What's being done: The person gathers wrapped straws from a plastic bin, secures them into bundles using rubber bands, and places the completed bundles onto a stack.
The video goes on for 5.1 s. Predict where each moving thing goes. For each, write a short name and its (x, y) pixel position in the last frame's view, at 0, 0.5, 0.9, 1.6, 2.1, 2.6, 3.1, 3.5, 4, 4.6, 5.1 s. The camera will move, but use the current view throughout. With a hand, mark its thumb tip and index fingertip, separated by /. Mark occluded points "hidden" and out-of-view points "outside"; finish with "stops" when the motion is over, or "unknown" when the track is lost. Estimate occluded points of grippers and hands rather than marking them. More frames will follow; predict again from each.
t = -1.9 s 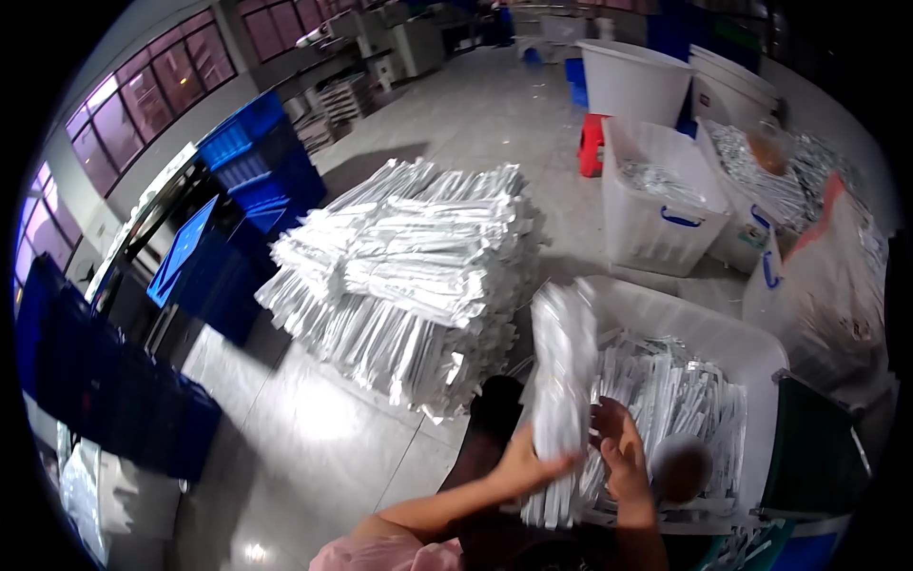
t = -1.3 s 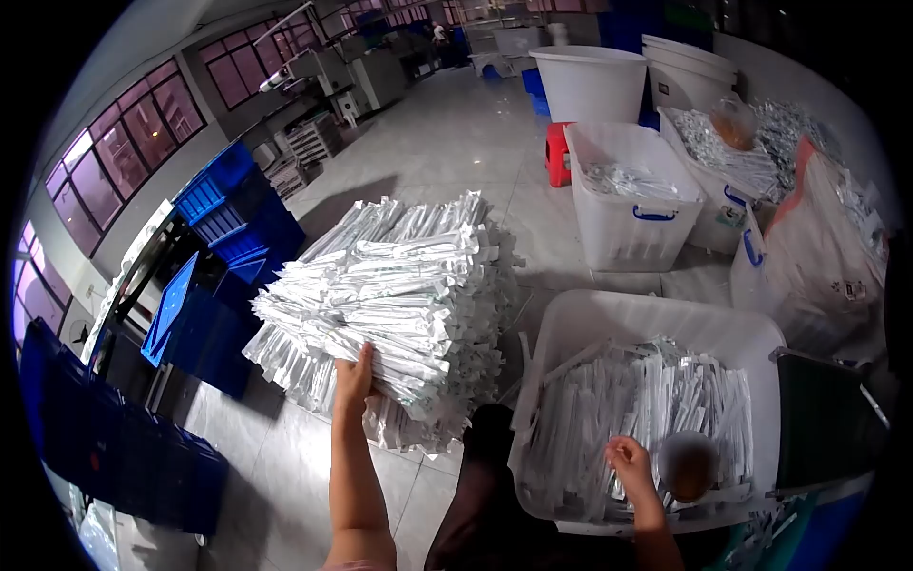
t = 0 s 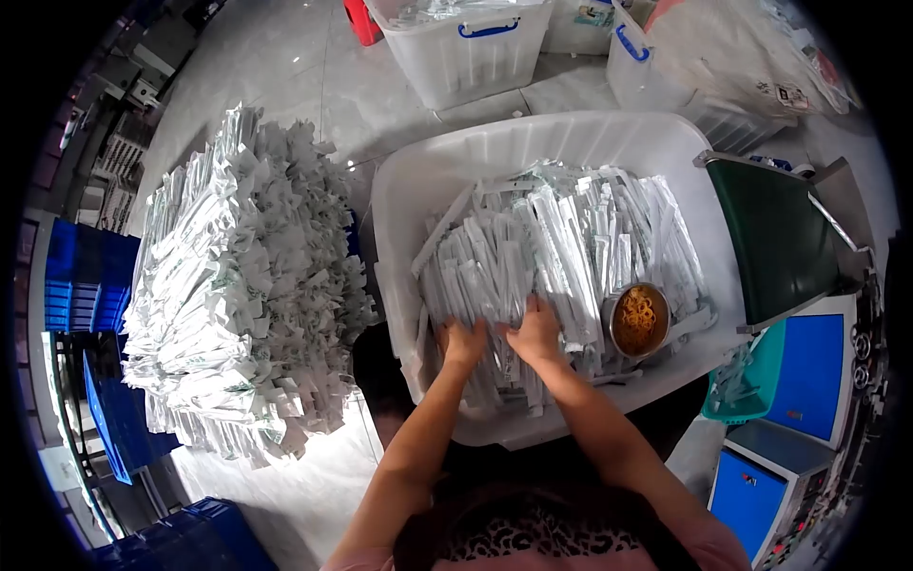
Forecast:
bundle of wrapped straws: (492, 307) (489, 305) (490, 321) (499, 327) (503, 383) (519, 447) (554, 425) (522, 411) (537, 417) (532, 440) (492, 434)
rubber band: hidden hidden hidden hidden hidden hidden hidden hidden (635, 322) (580, 302) (517, 385)
left hand: (479, 322)/(444, 319) (479, 317)/(470, 323) (470, 317)/(479, 328) (463, 324)/(458, 316) (499, 371)/(540, 336) (494, 439)/(562, 408) (572, 437)/(589, 409) (532, 399)/(548, 355) (551, 408)/(565, 359) (534, 454)/(569, 400) (494, 453)/(534, 420)
right hand: (502, 322)/(530, 298) (491, 326)/(512, 296) (487, 328)/(498, 307) (510, 334)/(521, 311) (496, 429)/(503, 406) (497, 365)/(489, 356) (596, 328)/(584, 326) (636, 326)/(631, 324) (629, 319)/(632, 319) (587, 320)/(584, 315) (530, 399)/(524, 338)

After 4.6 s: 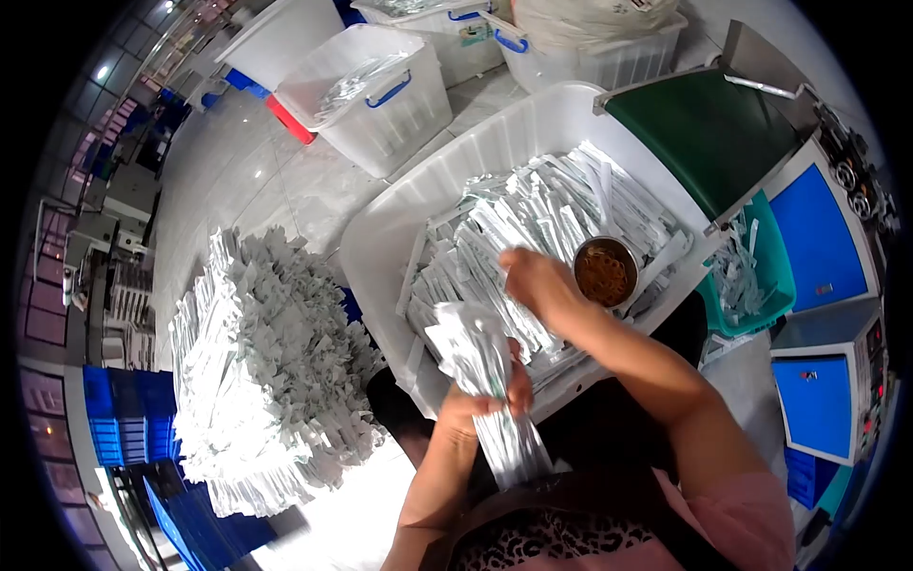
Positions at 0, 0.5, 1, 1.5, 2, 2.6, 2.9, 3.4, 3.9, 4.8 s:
bundle of wrapped straws: (495, 395) (468, 405) (477, 412) (365, 337) (208, 305) (209, 288) hidden hidden hidden hidden
bundle of wrapped straws: hidden hidden hidden hidden hidden hidden (470, 332) (469, 341) (462, 339) (492, 370)
rubber band: (504, 271) (448, 346) hidden hidden hidden hidden hidden hidden hidden hidden
left hand: (493, 403)/(512, 349) (462, 415)/(489, 377) (497, 447)/(519, 415) (432, 408)/(395, 374) (468, 412)/(453, 398) (460, 380)/(443, 362) (483, 346)/(452, 354) (480, 337)/(456, 358) (460, 332)/(466, 338) (510, 411)/(510, 386)
right hand: (517, 283)/(514, 281) (460, 352)/(438, 307) (424, 422)/(384, 366) (357, 393)/(346, 342) (202, 320)/(192, 302) (478, 326)/(482, 309) (493, 346)/(500, 331) (481, 336)/(489, 323) (462, 327)/(467, 340) (467, 337)/(469, 289)

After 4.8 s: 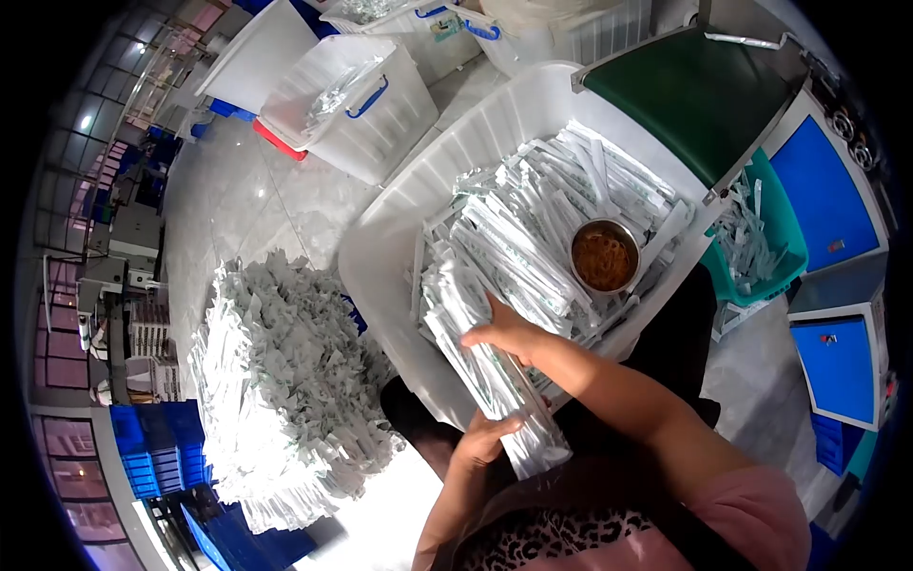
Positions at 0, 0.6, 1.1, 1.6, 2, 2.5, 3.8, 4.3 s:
bundle of wrapped straws: (492, 371) (510, 394) (496, 400) (482, 398) (488, 386) (493, 392) (517, 377) (465, 411)
rubber band: hidden hidden hidden hidden hidden hidden (525, 334) (498, 353)
left hand: (514, 411)/(515, 384) (505, 379)/(530, 355) (482, 370)/(496, 358) (484, 381)/(504, 357) (477, 362)/(494, 349) (486, 375)/(511, 350) (522, 360)/(521, 326) (461, 403)/(479, 372)
right hand: (462, 342)/(462, 292) (465, 318)/(452, 305) (492, 287)/(496, 287) (427, 349)/(412, 316) (495, 348)/(491, 309) (430, 337)/(426, 316) (526, 331)/(519, 305) (530, 337)/(536, 342)

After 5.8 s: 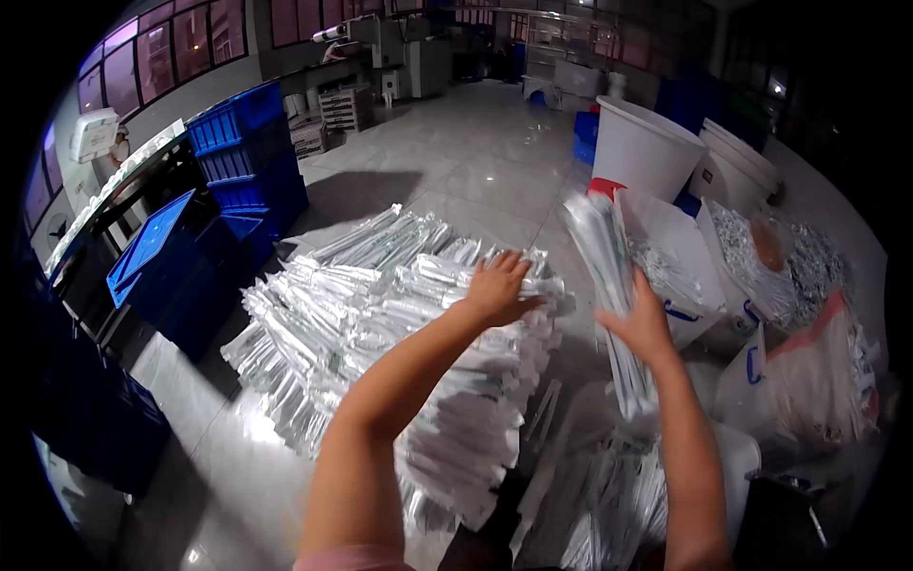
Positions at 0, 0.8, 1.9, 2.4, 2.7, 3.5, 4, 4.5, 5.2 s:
bundle of wrapped straws: (616, 303) (580, 305) hidden hidden hidden hidden hidden hidden hidden
bundle of wrapped straws: hidden hidden (576, 514) (571, 521) (571, 515) (584, 523) (582, 513) (616, 544) (608, 509)
left hand: (535, 306)/(525, 275) (542, 359)/(556, 324) (588, 527)/(559, 515) (584, 516)/(569, 522) (575, 522)/(558, 520) (588, 517)/(589, 519) (581, 527)/(573, 513) (608, 560)/(608, 550) (613, 531)/(611, 514)
right hand: (601, 316)/(621, 269) (601, 502)/(615, 492) (588, 530)/(599, 517) (583, 522)/(577, 519) (574, 530)/(587, 523) (589, 530)/(592, 531) (598, 520)/(592, 523) (652, 511)/(661, 488) (618, 524)/(616, 515)

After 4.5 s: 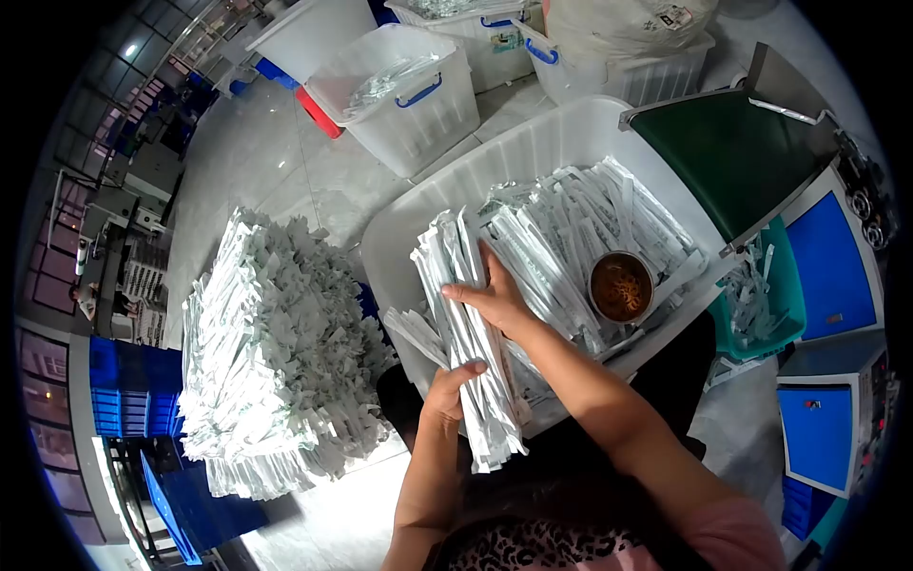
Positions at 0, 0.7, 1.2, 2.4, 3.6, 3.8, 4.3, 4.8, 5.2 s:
bundle of wrapped straws: (471, 343) (446, 315) (443, 309) (496, 401) (502, 401) (512, 391) (509, 382) (526, 378) (507, 389)
rubber band: hidden hidden hidden hidden hidden hidden hidden (548, 338) (529, 319)
left hand: (482, 365)/(487, 349) (469, 329)/(461, 313) (453, 331)/(461, 306) (494, 387)/(522, 364) (522, 399)/(560, 378) (514, 386)/(532, 360) (518, 376)/(527, 348) (545, 369)/(546, 331) (522, 400)/(531, 356)
right hand: (448, 286)/(463, 248) (463, 319)/(467, 308) (483, 378)/(473, 342) (437, 311)/(432, 327) (488, 333)/(491, 343) (509, 288)/(500, 296) (615, 280)/(614, 285) (558, 340)/(556, 336) (535, 299)/(537, 298)

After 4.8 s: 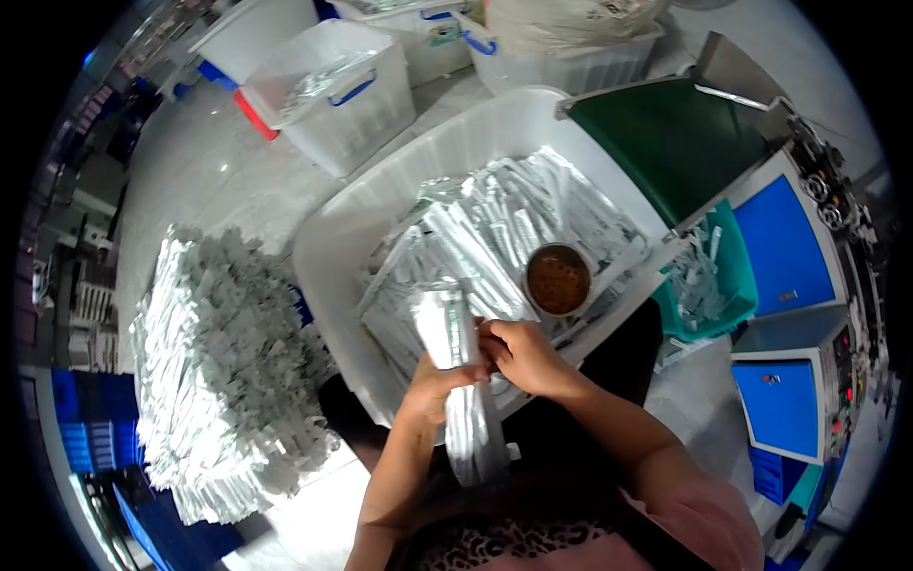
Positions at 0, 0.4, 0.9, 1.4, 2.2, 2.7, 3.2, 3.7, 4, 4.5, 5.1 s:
bundle of wrapped straws: (462, 383) (443, 396) (413, 418) (447, 452) (394, 419) (169, 351) (124, 237) (157, 277) (153, 275) hidden hidden
rubber band: (481, 340) (459, 322) (405, 366) hidden hidden (139, 332) hidden hidden hidden hidden hidden
left hand: (477, 375)/(477, 334) (456, 408)/(463, 361) (410, 443)/(436, 397) (459, 483)/(496, 419) (436, 483)/(410, 423) (136, 368)/(183, 364) (154, 285)/(159, 280) (150, 290)/(145, 285) (147, 278)/(139, 277) (201, 270)/(193, 247) (204, 265)/(192, 244)
right hand: (491, 341)/(489, 337) (464, 302)/(466, 300) (423, 360)/(399, 327) (418, 456)/(403, 435) (380, 464)/(371, 419) (163, 397)/(153, 304) (145, 233)/(113, 221) (154, 274)/(147, 265) (283, 253)/(280, 224) (430, 408)/(427, 378) (444, 404)/(437, 380)

